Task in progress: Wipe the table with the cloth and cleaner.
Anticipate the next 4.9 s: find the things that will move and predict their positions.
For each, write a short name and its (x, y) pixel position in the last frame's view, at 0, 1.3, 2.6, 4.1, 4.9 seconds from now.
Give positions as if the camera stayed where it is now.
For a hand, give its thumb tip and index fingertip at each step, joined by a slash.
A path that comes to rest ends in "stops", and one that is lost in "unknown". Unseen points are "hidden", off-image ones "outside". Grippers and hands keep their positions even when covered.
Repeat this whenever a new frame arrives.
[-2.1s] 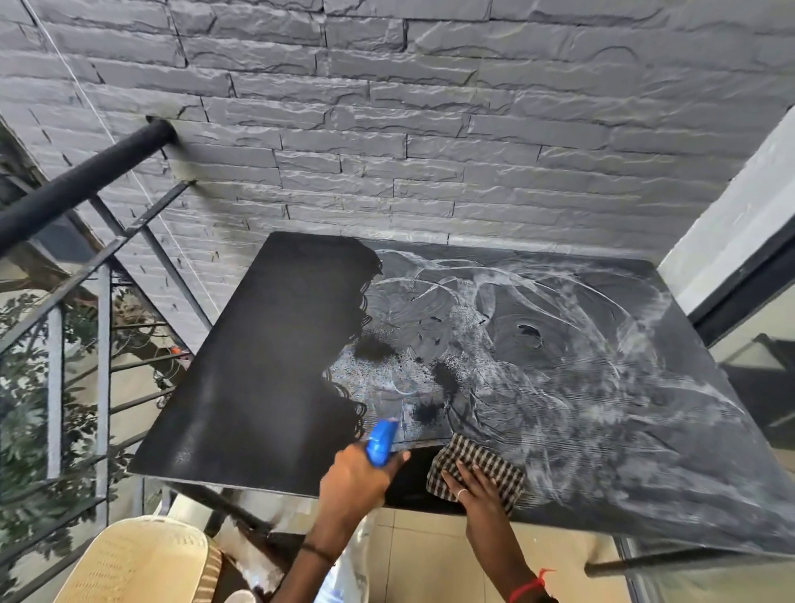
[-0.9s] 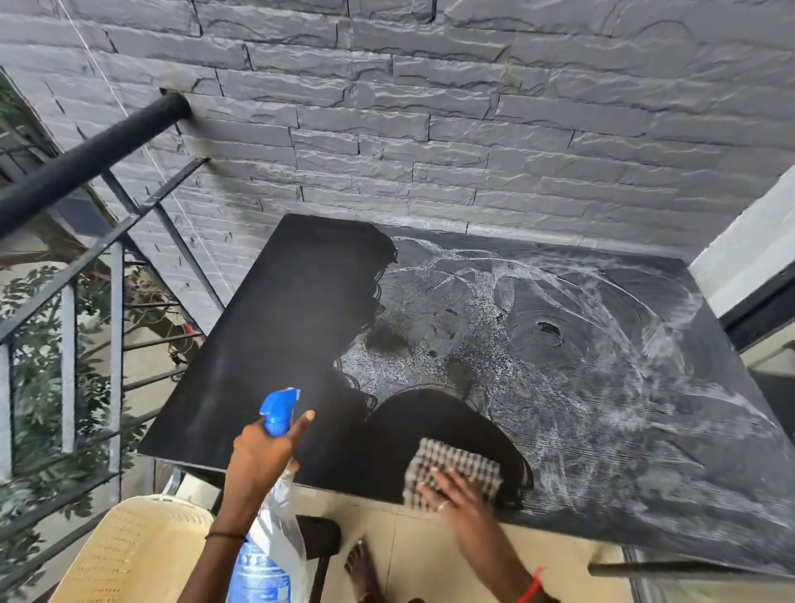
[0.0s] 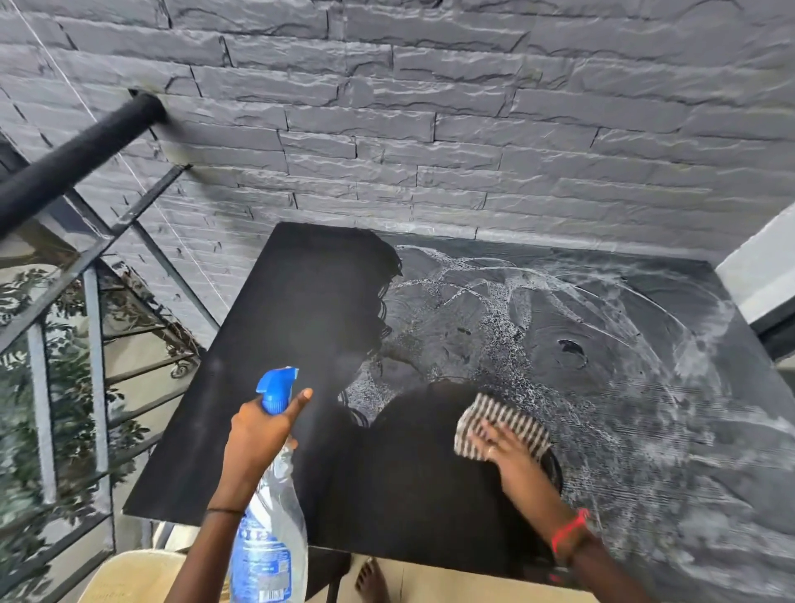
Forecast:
clear spray bottle with blue nozzle: (273, 504) (244, 438) (351, 351) (350, 414) (324, 375)
checkered cloth: (502, 430) (335, 430) hidden (489, 354) (451, 344)
left hand: (303, 388)/(289, 419) (277, 339)/(258, 371) (381, 269)/(361, 290) (379, 331)/(356, 357) (338, 296)/(324, 323)
right hand: (514, 469)/(470, 428) (331, 461)/(312, 467) unknown

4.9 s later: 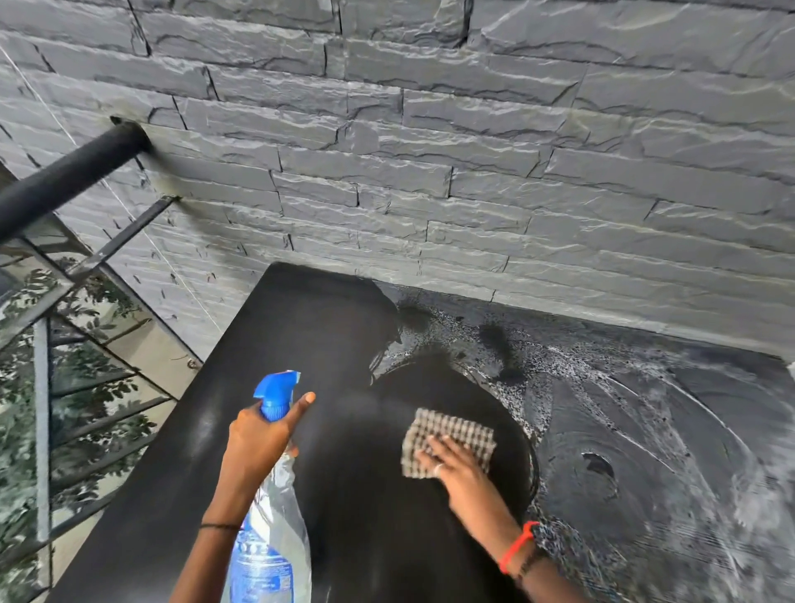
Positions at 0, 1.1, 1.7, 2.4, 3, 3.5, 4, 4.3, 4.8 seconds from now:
clear spray bottle with blue nozzle: (273, 507) (302, 421) (287, 402) (281, 385) (281, 392) (272, 382) (281, 385) (270, 398) (272, 440)
checkered cloth: (447, 445) (494, 321) (462, 375) (382, 291) (532, 328) (343, 284) (441, 303) (539, 332) (363, 397)
left hand: (307, 393)/(285, 429) (338, 336)/(319, 363) (319, 314)/(303, 340) (314, 310)/(296, 337) (313, 317)/(293, 347) (304, 318)/(279, 350) (312, 316)/(290, 348) (304, 328)/(279, 361) (310, 342)/(287, 380)
right hand: (455, 517)/(418, 471) (491, 343)/(470, 311) (473, 427)/(438, 383) (381, 302)/(360, 282) (516, 338)/(514, 320) (340, 289)/(320, 269) (434, 312)/(434, 300) (521, 334)/(528, 330) (362, 407)/(344, 384)

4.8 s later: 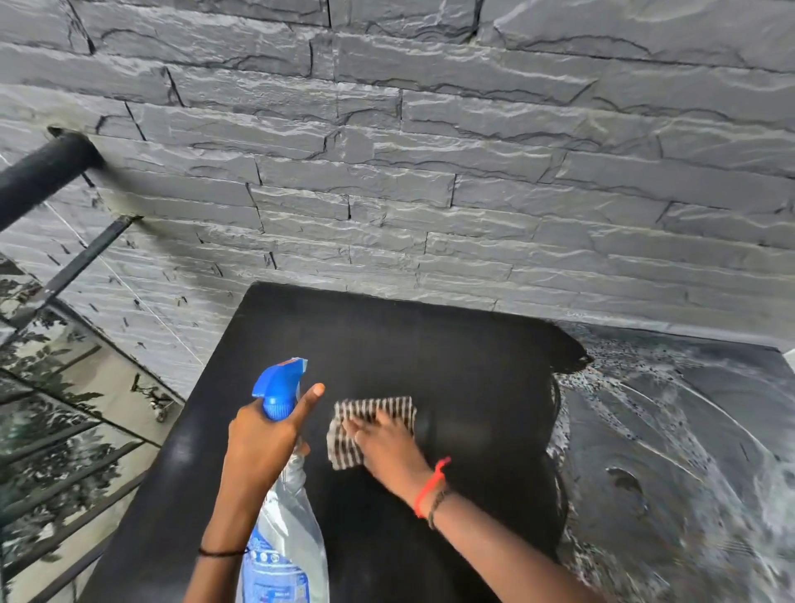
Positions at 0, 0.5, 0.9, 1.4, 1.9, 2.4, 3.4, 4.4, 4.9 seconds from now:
clear spray bottle with blue nozzle: (282, 507) (303, 574) outside outside outside outside outside outside outside
checkered cloth: (370, 429) (469, 434) outside outside outside outside outside outside outside
left hand: (316, 383)/(292, 430) (333, 430)/(309, 479) (341, 480)/(315, 523) outside outside outside outside outside outside
right hand: (370, 441)/(348, 416) (461, 449)/(437, 420) outside outside outside outside outside outside outside

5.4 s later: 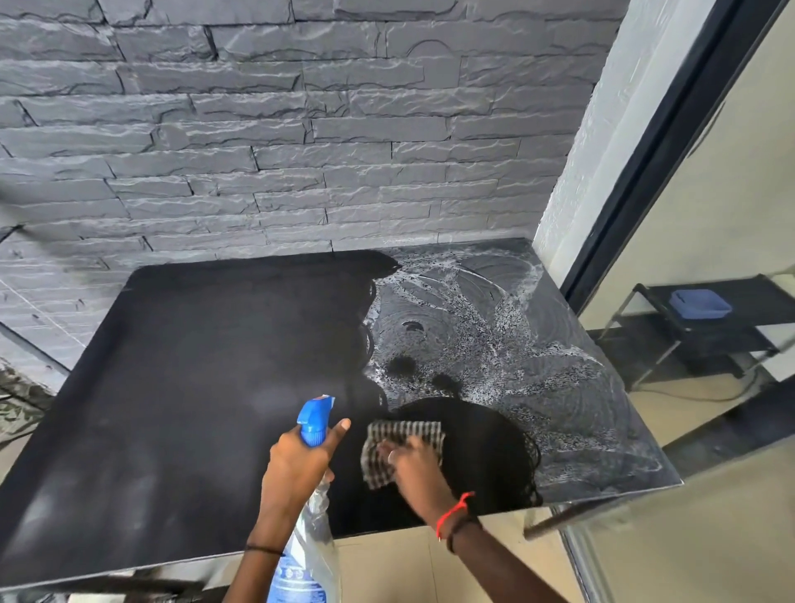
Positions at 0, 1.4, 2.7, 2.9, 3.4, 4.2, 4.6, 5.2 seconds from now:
clear spray bottle with blue nozzle: (308, 520) (280, 429) (326, 363) (346, 354) (388, 337) (341, 373) (329, 368) (324, 348)
checkered cloth: (401, 450) (431, 356) (424, 404) (477, 380) (479, 375) (456, 310) (396, 345) (420, 277)
left hand: (345, 420)/(327, 450) (308, 342)/(294, 370) (360, 297)/(340, 316) (382, 289)/(363, 307) (432, 276)/(409, 292) (365, 311)/(347, 338) (340, 303)/(329, 330) (333, 286)/(324, 313)
right hand: (398, 481)/(388, 472) (422, 361)/(411, 354) (418, 419)/(409, 427) (466, 419)/(455, 393) (457, 406)/(448, 374) (453, 314)/(443, 315) (392, 368)/(380, 355) (416, 278)/(411, 280)

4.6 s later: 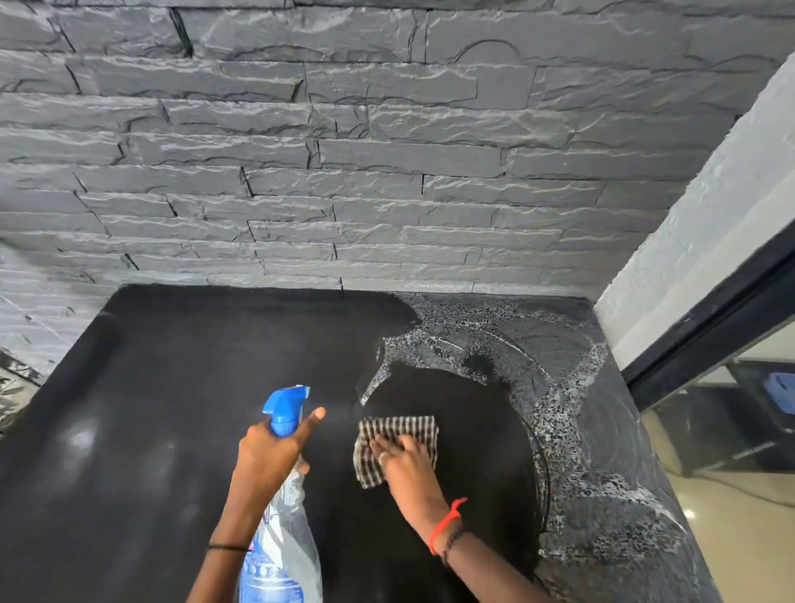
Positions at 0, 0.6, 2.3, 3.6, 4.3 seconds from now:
clear spray bottle with blue nozzle: (283, 516) (286, 473) (310, 383) (380, 373) (343, 348)
checkered cloth: (395, 448) (442, 347) (462, 343) (463, 366) (521, 309)
left hand: (318, 408)/(297, 447) (315, 375)/(299, 410) (354, 303)/(334, 323) (440, 311)/(413, 329) (378, 289)/(362, 309)
right hand: (385, 481)/(372, 459) (436, 349)/(429, 347) (452, 354)/(444, 333) (458, 370)/(447, 356) (513, 311)/(509, 312)

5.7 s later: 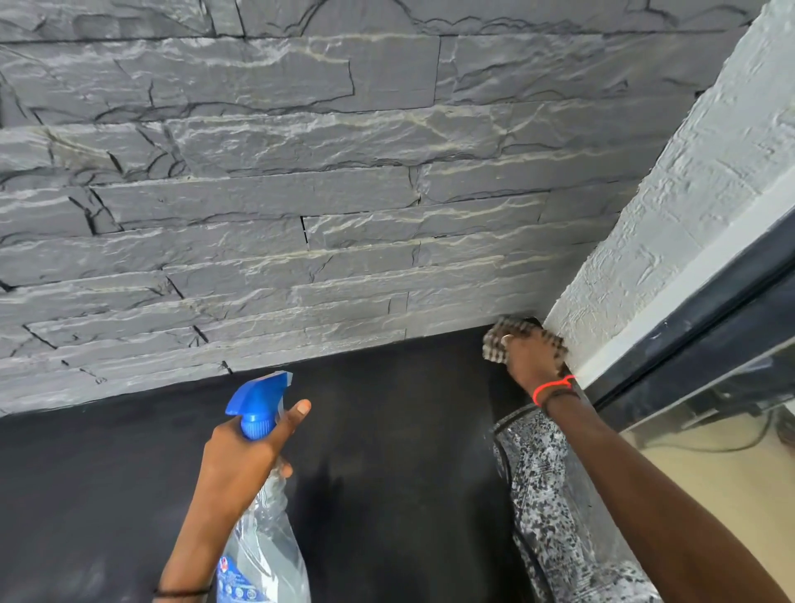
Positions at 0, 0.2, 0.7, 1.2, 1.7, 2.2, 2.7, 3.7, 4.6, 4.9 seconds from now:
clear spray bottle with blue nozzle: (262, 520) (272, 521) (250, 594) outside outside outside outside outside outside outside
checkered cloth: (524, 342) (479, 389) (477, 360) (491, 503) outside outside outside outside outside outside
left hand: (303, 403)/(287, 432) (312, 402)/(296, 430) (296, 454)/(279, 486) (278, 507)/(260, 542) outside outside outside outside outside outside
right hand: (516, 350)/(503, 338) (480, 399)/(445, 373) (472, 368)/(463, 356) (494, 530)/(449, 499) outside outside outside outside outside outside

